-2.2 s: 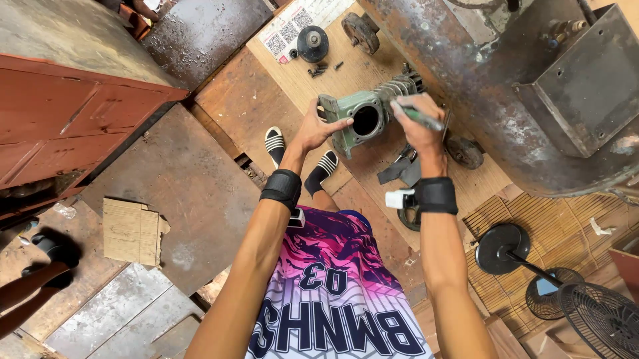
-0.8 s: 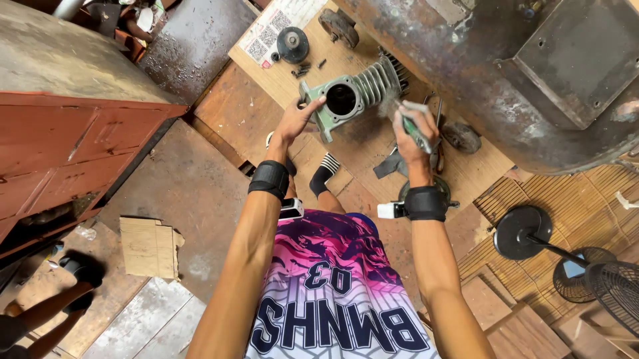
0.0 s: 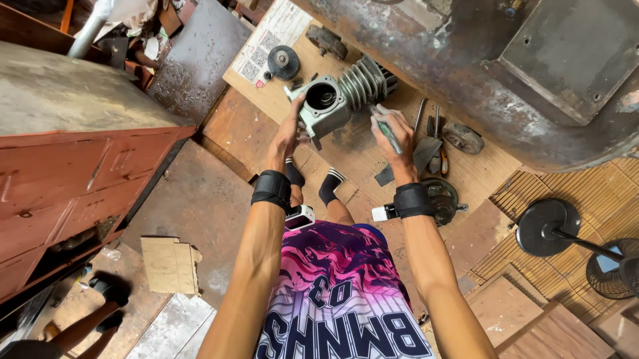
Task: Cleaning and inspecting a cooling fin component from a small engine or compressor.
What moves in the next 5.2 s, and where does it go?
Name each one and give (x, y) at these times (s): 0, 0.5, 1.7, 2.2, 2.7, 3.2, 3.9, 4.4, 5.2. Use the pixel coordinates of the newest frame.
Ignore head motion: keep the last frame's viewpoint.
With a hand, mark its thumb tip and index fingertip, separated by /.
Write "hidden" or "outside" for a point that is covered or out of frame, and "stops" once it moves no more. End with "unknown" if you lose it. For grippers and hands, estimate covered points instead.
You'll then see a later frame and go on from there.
green finned compressor pump: (339, 94) (339, 96) (340, 95) (341, 96) (338, 98) (342, 97) (341, 100) (343, 97) (356, 117)
green-handled brush: (384, 129) (386, 112) (376, 130) (381, 126) (380, 129) (376, 131) (394, 122) (402, 127) (405, 137)
left hand: (299, 97)/(309, 112) (297, 98)/(309, 110) (298, 96)/(311, 117) (298, 97)/(311, 121) (296, 100)/(309, 118) (299, 96)/(315, 120) (299, 99)/(315, 121) (302, 99)/(309, 109) (332, 147)/(309, 105)
right hand: (373, 120)/(377, 116) (374, 103)/(378, 101) (364, 119)/(369, 119) (368, 115)/(371, 113) (367, 123)/(370, 117) (360, 120)/(364, 117) (385, 115)/(390, 113) (397, 124)/(401, 121) (399, 134)/(404, 133)

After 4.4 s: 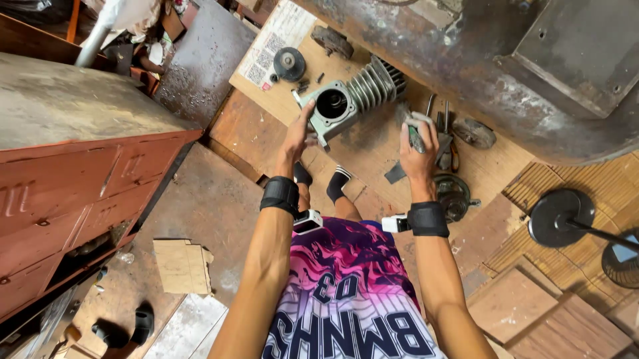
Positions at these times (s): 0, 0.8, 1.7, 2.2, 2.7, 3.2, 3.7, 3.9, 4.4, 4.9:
green finned compressor pump: (350, 99) (364, 119) (367, 126) (372, 124) (365, 111) stops
green-handled brush: (410, 128) (414, 139) (425, 143) (468, 161) (462, 161) stops
gray sandpaper piece: (395, 174) (395, 174) (395, 174) (395, 174) (395, 174) (393, 158) (404, 129) (401, 125) (392, 114) (393, 106)
left hand: (310, 103)/(316, 111) (341, 150)/(316, 109) (337, 160)/(325, 115) (338, 157)/(336, 115) (337, 134)/(337, 96) (356, 137)/(350, 132) (376, 131)/(373, 119) (343, 100)/(338, 84) (348, 87)/(334, 79) (356, 85)/(333, 76)
right hand: (406, 125)/(409, 122) (407, 135)/(413, 134) (417, 139)/(424, 136) (458, 152)/(480, 149) (427, 165)/(430, 153) (397, 163)/(398, 156) (400, 137)/(406, 132) (398, 125)/(404, 111) (385, 123)/(398, 109) (388, 115)/(399, 104)

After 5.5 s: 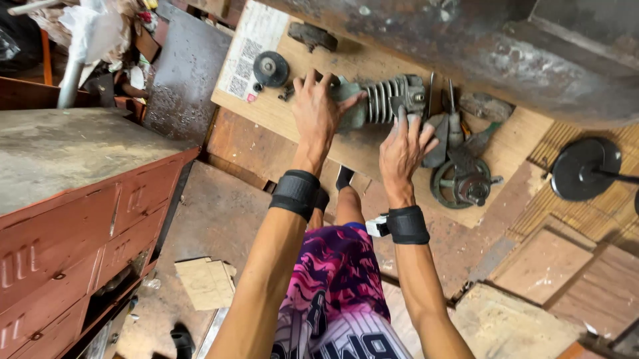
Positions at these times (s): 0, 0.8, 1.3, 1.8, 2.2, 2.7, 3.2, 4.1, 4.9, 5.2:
gray sandpaper piece: (398, 110) (405, 119) (403, 123) (405, 132) (405, 125) (400, 110) (398, 104) (395, 93) (396, 107) (397, 100)
right hand: (397, 124)/(403, 110) (395, 126)/(403, 109) (402, 128)/(404, 114) (403, 132)/(405, 123) (404, 122)/(409, 116) (397, 122)/(405, 106) (396, 114)/(401, 99) (395, 112)/(402, 95) (393, 121)/(400, 103) (392, 121)/(405, 101)

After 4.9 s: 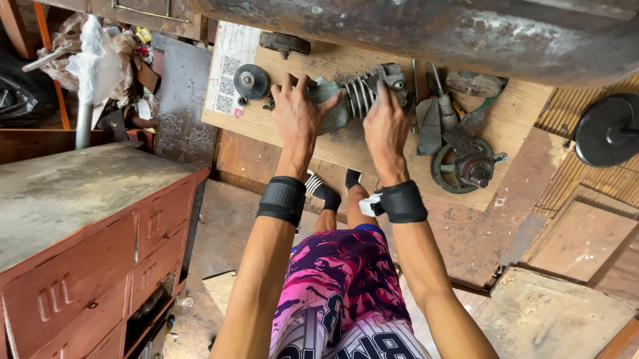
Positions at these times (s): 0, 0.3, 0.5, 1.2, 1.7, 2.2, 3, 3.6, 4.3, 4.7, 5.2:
green-handled brush: (475, 117) (475, 117) (475, 117) (475, 117) (475, 117) (475, 117) (475, 117) (475, 117) (475, 117) (487, 103) (442, 116)
gray sandpaper piece: (378, 89) (379, 81) (382, 97) (378, 77) (383, 106) (384, 107) (386, 82) (380, 113) (431, 128) (420, 115) (420, 115)
left hand: (345, 94)/(310, 85) (345, 92)/(307, 81) (345, 92)/(307, 82) (346, 93)/(308, 83) (345, 92)/(307, 83) (349, 91)/(307, 78) (347, 89)/(305, 75) (343, 88)/(307, 81) (338, 84)/(306, 84) stops
right hand: (378, 104)/(383, 84) (378, 105)/(388, 81) (382, 108)/(386, 85) (379, 96)/(383, 75) (384, 118)/(390, 96) (388, 120)/(393, 97) (388, 89)/(388, 92) (384, 113)/(384, 103) (443, 114)/(453, 106) (462, 108)/(498, 102) (435, 112)/(435, 106)

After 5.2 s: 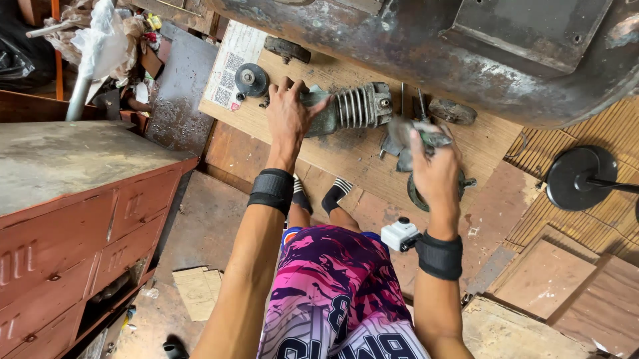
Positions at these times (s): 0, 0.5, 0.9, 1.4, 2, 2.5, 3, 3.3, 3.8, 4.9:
green finned compressor pump: (336, 109) (332, 115) (333, 111) (333, 108) (338, 113) (342, 111) (349, 116) (349, 113) (348, 119) (342, 126)
green-handled brush: (419, 138) (384, 119) (371, 132) (368, 104) (378, 109) (402, 161) (452, 142) (461, 146) stops
left hand: (330, 100)/(305, 93) (332, 103)/(305, 83) (333, 99)/(311, 83) (332, 100)/(313, 85) (336, 104)/(316, 86) (340, 104)/(318, 91) (332, 97)/(316, 90) (327, 115)/(311, 77) (322, 151)/(297, 93) (299, 94)/(293, 104)
right hand: (413, 133)/(414, 128) (376, 113)/(379, 110) (371, 125)/(379, 134) (363, 104)/(367, 100) (373, 110)/(377, 114) (400, 157)/(404, 157) (422, 163)/(440, 144) (418, 146)/(427, 133) (376, 148)/(402, 95) (398, 130)/(404, 114)

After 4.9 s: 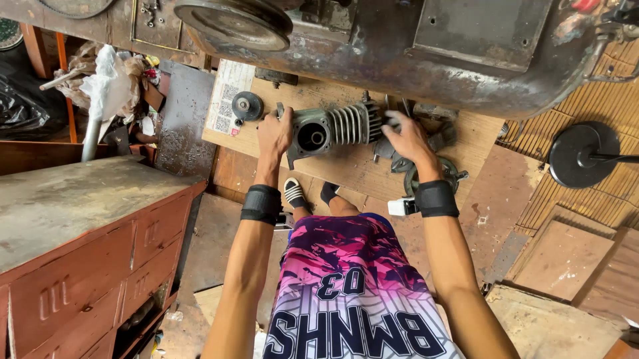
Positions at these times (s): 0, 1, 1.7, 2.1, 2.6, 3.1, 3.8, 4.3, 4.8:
gray sandpaper piece: (384, 149) (389, 124) (369, 118) (377, 117) (371, 98) (367, 104) (367, 111) (370, 121) (365, 115)
left hand: (289, 105)/(285, 115) (292, 112)/(263, 97) (341, 153)/(318, 105) (336, 157)/(322, 106) (337, 152)/(321, 105) (335, 151)/(320, 102) stops
right hand: (384, 127)/(388, 111) (387, 129)/(397, 121) (374, 117)/(379, 113) (377, 118)/(386, 115) (370, 99)/(381, 91) (369, 104)/(376, 97) (364, 107)/(370, 109) (368, 122)/(374, 114) (366, 116)/(371, 105)

